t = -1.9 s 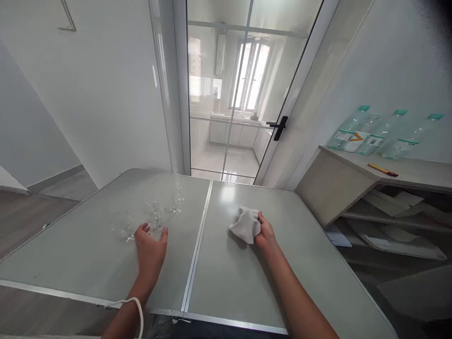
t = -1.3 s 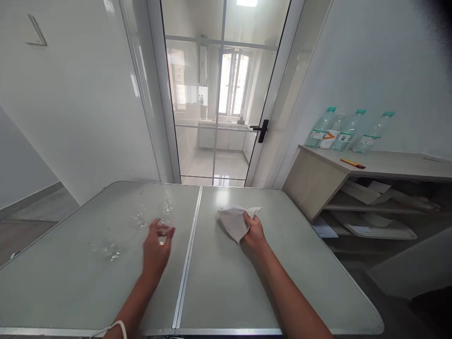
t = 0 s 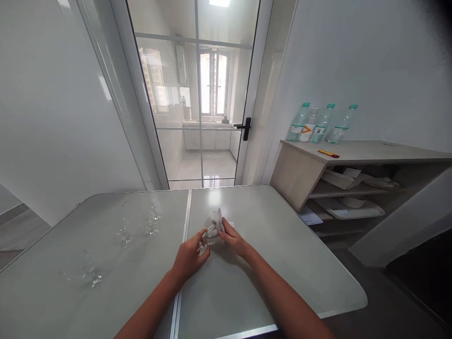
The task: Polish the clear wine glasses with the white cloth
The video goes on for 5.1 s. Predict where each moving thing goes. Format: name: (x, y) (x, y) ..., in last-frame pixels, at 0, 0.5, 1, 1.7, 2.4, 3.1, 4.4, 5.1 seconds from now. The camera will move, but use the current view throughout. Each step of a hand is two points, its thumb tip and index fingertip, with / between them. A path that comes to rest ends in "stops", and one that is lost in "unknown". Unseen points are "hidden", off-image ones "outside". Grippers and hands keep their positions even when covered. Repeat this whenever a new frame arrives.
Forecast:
white cloth: (215, 224) (219, 224) (216, 230) (228, 212) (218, 228) (222, 249) (223, 233) (221, 226)
clear wine glass: (208, 237) (213, 237) (211, 239) (214, 235) (215, 234) (216, 245) (216, 233) (209, 234)
left hand: (208, 245)/(209, 229) (215, 244)/(211, 232) (213, 246)/(209, 231) (212, 239)/(211, 234) (209, 238)/(209, 248) (208, 251)/(212, 254) (205, 241)/(201, 245) (208, 235)/(205, 240)
right hand: (219, 230)/(213, 220) (223, 226)/(216, 219) (219, 230)/(212, 221) (228, 220)/(223, 216) (217, 236)/(214, 225) (216, 234)/(219, 236) (222, 220)/(219, 221) (214, 236)/(206, 229)

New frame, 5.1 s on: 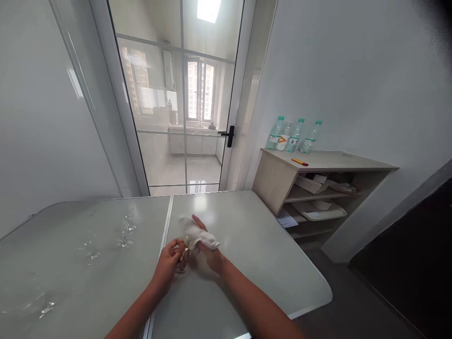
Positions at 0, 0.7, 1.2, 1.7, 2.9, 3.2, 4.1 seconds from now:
white cloth: (198, 234) (187, 242) (186, 261) (185, 253) (182, 252) (185, 250) (197, 242)
clear wine glass: (187, 243) (181, 245) (175, 240) (175, 241) (177, 235) (177, 239) (182, 248)
left hand: (186, 244)/(183, 250) (183, 250)/(182, 248) (178, 240)/(176, 231) (177, 240)/(171, 227) (172, 236)/(167, 223) (169, 243)/(170, 226) (183, 262)/(172, 244)
right hand: (191, 245)/(183, 238) (196, 231)/(179, 240) (180, 254)/(179, 248) (178, 261)/(182, 258) (179, 267)/(181, 256) unknown

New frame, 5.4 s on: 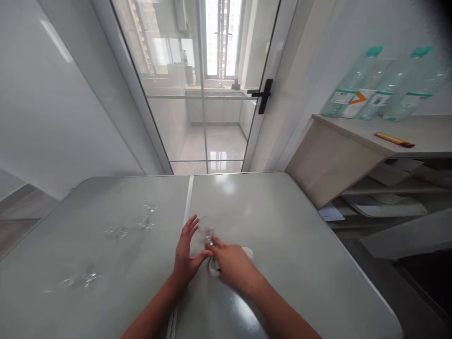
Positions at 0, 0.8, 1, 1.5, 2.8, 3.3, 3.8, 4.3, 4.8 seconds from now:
white cloth: (220, 264) (260, 221) (223, 235) (230, 239) (226, 261) (218, 251) (225, 248) (233, 229) (212, 251)
clear wine glass: (207, 234) (254, 216) stops
clear wine glass: (146, 219) (146, 219) (139, 226) (197, 233) (217, 247) (214, 235) (221, 250) (212, 229) (222, 242)
right hand: (224, 264)/(208, 246) (258, 226)/(254, 223) (230, 237)/(229, 230) (234, 220)/(244, 230) (217, 244)/(215, 242) (221, 231)/(221, 220) (218, 251)/(217, 242) (243, 230)/(238, 215) (218, 265)/(212, 241)

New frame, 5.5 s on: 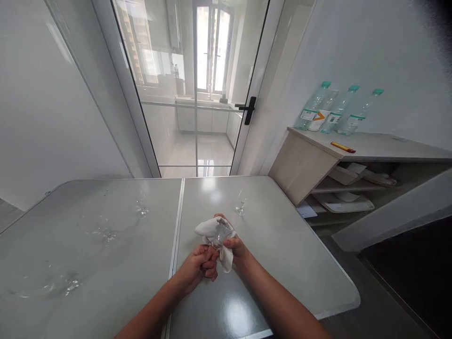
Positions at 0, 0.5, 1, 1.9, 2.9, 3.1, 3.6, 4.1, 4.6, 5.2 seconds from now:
white cloth: (218, 237) (208, 234) (207, 275) (206, 257) (204, 234) (214, 233) (202, 245) (209, 259) (208, 257) (249, 259)
clear wine glass: (221, 233) (217, 230) (205, 241) (195, 237) (211, 256) (203, 247) (191, 235) (194, 230) (201, 229) (258, 225)
left hand: (212, 245)/(210, 262) (206, 244)/(208, 241) (199, 250)/(206, 227) (189, 240)/(194, 223) (207, 262)/(209, 245) (203, 252)/(198, 232) (193, 242)/(191, 224) (197, 239)/(186, 222) (202, 237)/(194, 221) (193, 232)/(195, 229)
right hand: (223, 242)/(214, 223) (206, 234)/(213, 231) (198, 255)/(192, 248) (202, 239)/(203, 247) (205, 240)/(206, 239) (207, 233)/(212, 232) (201, 246)/(203, 250) (215, 258)/(195, 245) (211, 259)/(200, 247) (249, 247)/(247, 239)

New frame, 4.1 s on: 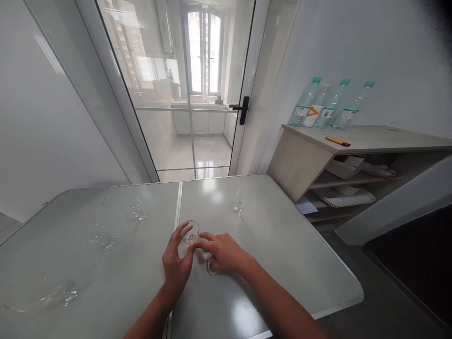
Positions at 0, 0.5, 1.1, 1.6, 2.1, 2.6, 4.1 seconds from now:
white cloth: (208, 261) (208, 259) (250, 258) (252, 234) (252, 236) (247, 265) (220, 255)
clear wine glass: (191, 233) (197, 232) (256, 224) (262, 204) (259, 202) stops
clear wine glass: (103, 241) (103, 241) (103, 241) (103, 241) (103, 241) (103, 241) (218, 257)
left hand: (195, 241)/(183, 225) (201, 239)/(192, 224) (191, 234)/(193, 232) (185, 233)/(191, 231) (149, 231)/(149, 229) (110, 234)/(72, 237) (213, 267)/(217, 252)
right hand: (214, 260)/(194, 248) (210, 261)/(199, 249) (249, 246)/(247, 238) (255, 222)/(256, 210) (253, 225)/(253, 216) (250, 264)/(244, 255) (227, 250)/(226, 232)

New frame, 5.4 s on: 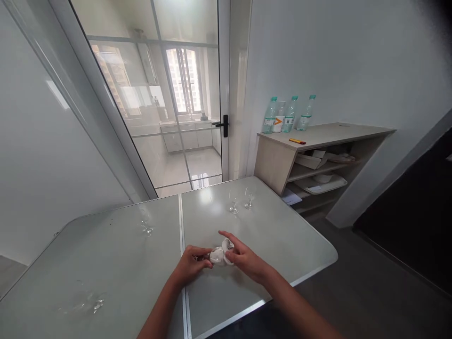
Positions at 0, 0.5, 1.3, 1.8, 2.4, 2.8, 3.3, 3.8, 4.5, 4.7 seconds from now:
white cloth: (222, 253) (225, 251) (222, 253) (227, 261) (233, 241) (222, 251) (226, 262) (231, 235) (212, 237) (217, 239)
clear wine glass: (217, 255) (218, 257) (217, 257) (220, 265) (223, 249) (223, 255) (224, 257) (219, 237) (209, 235) (212, 235)
left hand: (215, 265)/(215, 256) (217, 262)/(216, 254) (215, 264)/(216, 255) (216, 270)/(218, 267) (215, 254)/(215, 242) (217, 257)/(219, 253) (221, 266)/(221, 265) (210, 245)/(211, 241) (209, 246)/(210, 256) (202, 237)/(204, 243)
right hand: (226, 253)/(221, 233) (227, 270)/(214, 245) (225, 254)/(217, 241) (232, 281)/(217, 250) (234, 240)/(235, 226) (234, 267)/(219, 256) (225, 271)/(226, 267) (230, 231)/(226, 226) (203, 240)/(206, 237) (210, 238)/(213, 241)

